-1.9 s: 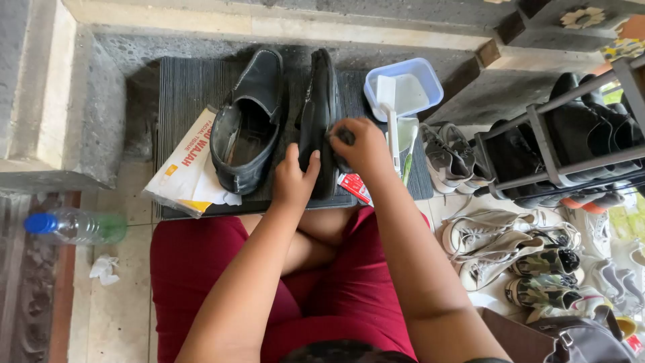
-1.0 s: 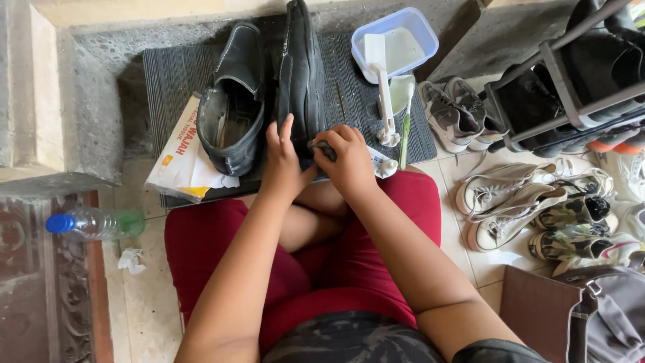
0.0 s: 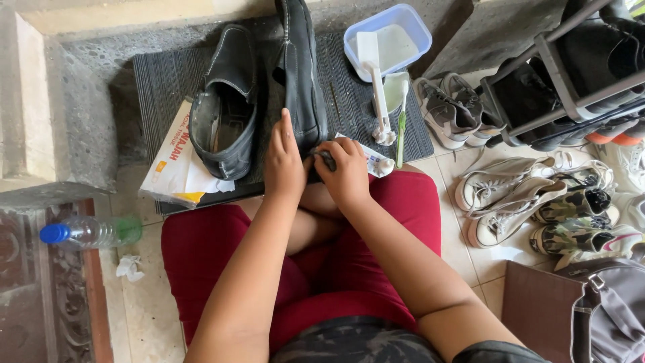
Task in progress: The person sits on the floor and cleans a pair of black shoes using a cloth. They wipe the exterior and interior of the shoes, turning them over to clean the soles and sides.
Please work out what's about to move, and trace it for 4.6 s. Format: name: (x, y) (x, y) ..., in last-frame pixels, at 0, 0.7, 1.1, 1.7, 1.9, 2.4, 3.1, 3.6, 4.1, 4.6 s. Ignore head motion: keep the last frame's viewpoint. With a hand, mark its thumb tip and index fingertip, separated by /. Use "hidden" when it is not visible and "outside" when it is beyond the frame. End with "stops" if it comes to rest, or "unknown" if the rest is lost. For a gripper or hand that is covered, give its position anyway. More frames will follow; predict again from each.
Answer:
dark gray cloth: (326, 160) (330, 148) (333, 107) (331, 93) (332, 85) (341, 52) (333, 99) (333, 103) (326, 75) (329, 80)
left hand: (308, 159)/(283, 112) (314, 154)/(283, 108) (318, 147)/(283, 107) (318, 149)/(285, 111) (319, 150)/(292, 111) (317, 148)/(293, 112) stops
right hand: (318, 156)/(321, 148) (324, 139)/(325, 135) (321, 101)/(327, 95) (312, 78)/(325, 71) (317, 71)/(330, 70) (340, 36)/(341, 33) (318, 92)/(327, 91) (309, 92)/(324, 91) (310, 49)/(327, 54) (315, 54)/(324, 67)

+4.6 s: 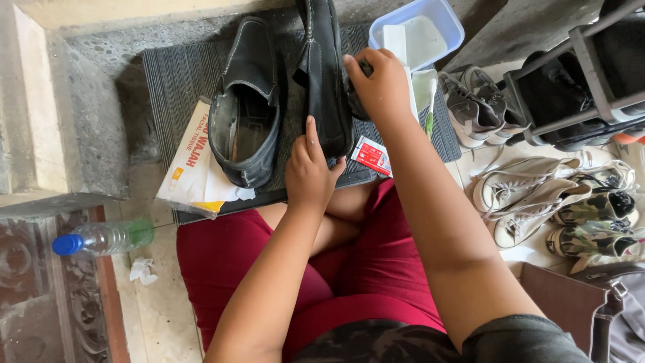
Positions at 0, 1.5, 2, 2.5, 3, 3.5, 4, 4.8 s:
black leather loafer: (324, 77) (315, 70) (314, 71) (317, 70) (315, 71) (308, 74) (320, 69) (321, 81)
dark gray cloth: (359, 86) (331, 116) (339, 120) (348, 124) (357, 124) (350, 114) (393, 130) (361, 155)
left hand: (338, 156)/(309, 121) (342, 158)/(303, 120) (334, 154)/(304, 121) (334, 167)/(304, 119) (338, 162)/(303, 119) (338, 154)/(320, 115) (339, 140)/(295, 114) (343, 150)/(298, 112)
right hand: (347, 58)/(354, 71) (329, 120)/(333, 108) (338, 124)/(340, 116) (343, 125)/(351, 117) (353, 128)/(384, 100) (359, 100)/(371, 86) (420, 121)/(422, 103) (358, 144)/(363, 129)

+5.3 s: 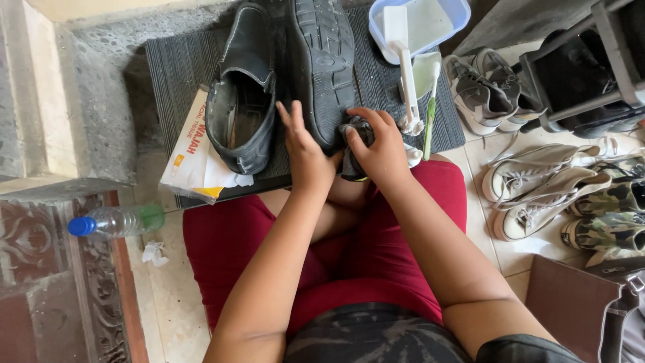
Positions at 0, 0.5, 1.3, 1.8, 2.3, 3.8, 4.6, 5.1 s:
black leather loafer: (321, 69) (321, 51) (281, 79) stops
black leather loafer: (245, 90) (245, 90) (245, 90) (254, 72) (301, 37) (351, 74) (349, 65) (349, 125)
dark gray cloth: (356, 144) (343, 161) (354, 164) (345, 170) (323, 175) (389, 179) (412, 161) (393, 135)
left hand: (343, 150)/(293, 100) (331, 108)/(344, 89) (306, 125)/(315, 93) (270, 121)/(264, 122) (302, 105)/(295, 106) (364, 43)/(337, 74) (330, 56)/(335, 58) (358, 94)/(342, 114)
right hand: (350, 127)/(349, 108) (343, 117)/(341, 109) (355, 130)/(354, 105) (329, 149)/(338, 121) (302, 161)/(307, 135) (354, 165)/(363, 142) (396, 120)/(393, 102) (383, 124)/(397, 103)

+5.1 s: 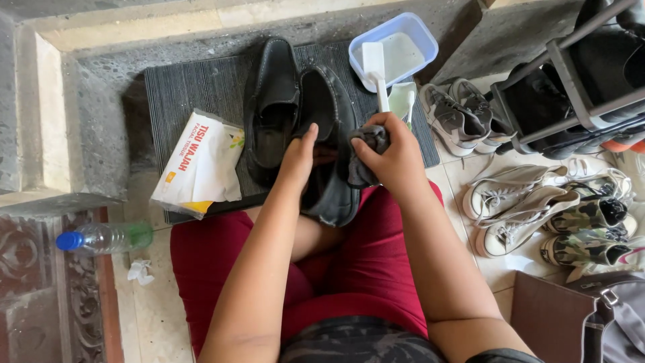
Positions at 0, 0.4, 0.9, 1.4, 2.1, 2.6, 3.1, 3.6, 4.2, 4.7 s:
dark gray cloth: (366, 153) (351, 122) (339, 99) (351, 101) (338, 92) (322, 78) (304, 57) (333, 96) (341, 128) (315, 58)
left hand: (331, 116)/(321, 135) (311, 122)/(318, 136) (317, 133)/(319, 117) (322, 137)/(322, 128) (319, 139)/(319, 123) (316, 138)/(316, 120) (316, 136)/(315, 124) (319, 134)/(316, 119) (325, 126)/(321, 125) (322, 136)/(317, 122)
right hand: (357, 142)/(369, 124) (339, 114)/(345, 90) (327, 86)/(323, 76) (333, 86)/(333, 78) (327, 74)/(327, 68) (316, 67)/(320, 58) (305, 57)/(304, 52) (324, 83)/(323, 76) (332, 118)/(336, 114) (314, 62)/(317, 51)

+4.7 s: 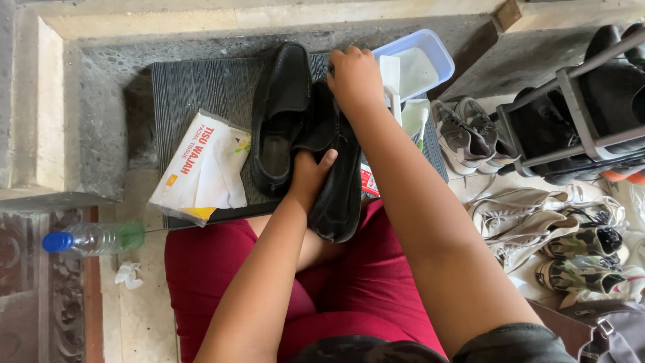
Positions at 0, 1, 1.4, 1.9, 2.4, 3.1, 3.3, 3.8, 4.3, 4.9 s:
dark gray cloth: (332, 71) (357, 166) (345, 174) (338, 99) (337, 137) (328, 183) (333, 141) (325, 80) (334, 63) (341, 89)
left hand: (335, 151)/(329, 135) (339, 133)/(333, 143) (335, 134)/(331, 141) (337, 141)/(331, 141) (310, 139)/(332, 149) (320, 153)/(325, 145) (316, 133)/(332, 147) (318, 141)/(319, 167) (317, 141)/(326, 163) (316, 142)/(325, 165)
right hand: (330, 74)/(335, 64) (349, 160)/(356, 154) (342, 171)/(349, 166) (339, 97)/(349, 90) (332, 134)/(343, 130) (324, 181)/(331, 174) (331, 139)/(339, 135) (327, 77)/(334, 72) (327, 59)/(337, 56) (334, 74)/(344, 69)

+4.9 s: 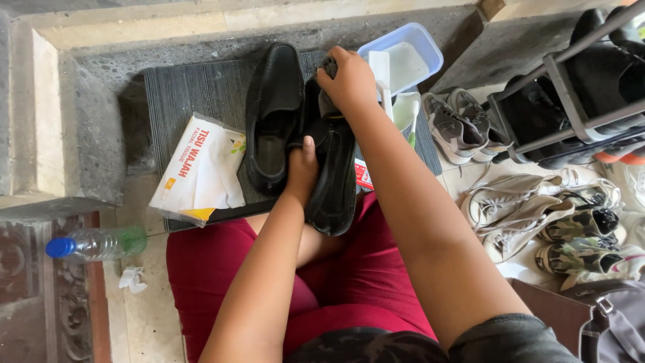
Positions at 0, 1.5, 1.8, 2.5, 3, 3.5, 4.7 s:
dark gray cloth: (329, 86) (326, 87) (316, 76) (326, 68) (339, 119) (334, 154) (343, 147)
left hand: (308, 139)/(318, 161) (303, 136)/(315, 158) (304, 136)/(311, 159) (306, 135)/(312, 160) (308, 131)/(322, 153) (302, 135)/(322, 146) (305, 133)/(319, 148)
right hand: (321, 71)/(331, 66) (323, 83)/(334, 79) (316, 70)/(325, 63) (322, 61)/(331, 53) (333, 110)/(343, 101) (327, 146)/(334, 138) (335, 135)/(344, 127)

